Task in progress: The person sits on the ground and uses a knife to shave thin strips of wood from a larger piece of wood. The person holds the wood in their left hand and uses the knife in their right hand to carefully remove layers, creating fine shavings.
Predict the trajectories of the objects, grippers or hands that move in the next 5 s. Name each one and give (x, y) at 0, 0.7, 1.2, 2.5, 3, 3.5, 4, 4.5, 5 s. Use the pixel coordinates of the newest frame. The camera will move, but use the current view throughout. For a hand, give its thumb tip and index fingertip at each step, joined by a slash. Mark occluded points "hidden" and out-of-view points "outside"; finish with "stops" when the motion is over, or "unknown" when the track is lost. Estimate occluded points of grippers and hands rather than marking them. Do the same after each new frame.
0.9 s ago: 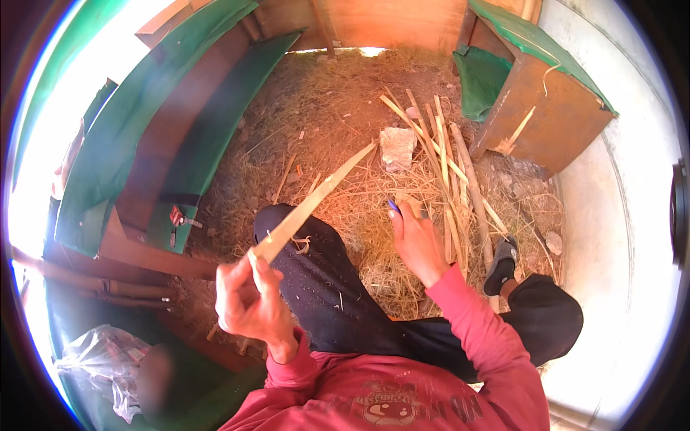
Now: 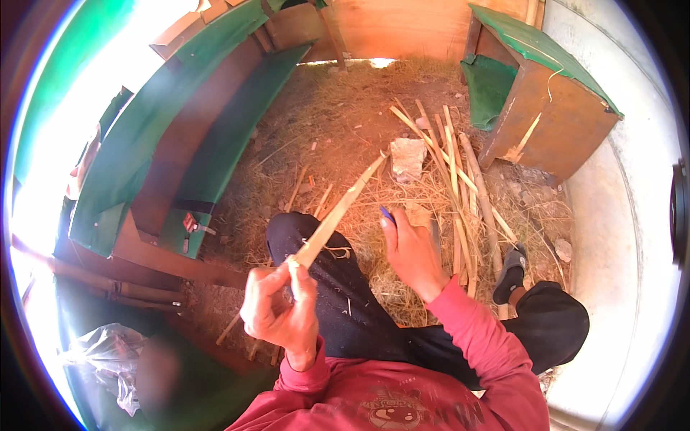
long tapered pale wood strip: (340, 210) (333, 206) (339, 206) (342, 194) (350, 188) (350, 194) (340, 195) (345, 202) (350, 198)
blue-handled knife: (386, 213) (333, 233) (326, 239) (355, 229) (331, 249) (330, 250) (386, 201) (332, 239) (347, 236)
left hand: (296, 258)/(286, 258) (285, 259)/(275, 253) (291, 260)/(280, 251) (289, 247)/(287, 233) (312, 246)/(303, 235) (310, 249)/(302, 240) (273, 245)/(268, 240) (286, 249)/(280, 243) (288, 249)/(280, 239)
right hand: (388, 222)/(395, 223) (339, 261)/(351, 255) (339, 258)/(354, 252) (363, 244)/(375, 245) (345, 272)/(352, 262) (342, 274)/(349, 262) (385, 214)/(392, 218) (342, 257)/(354, 252) (351, 246)/(361, 244)

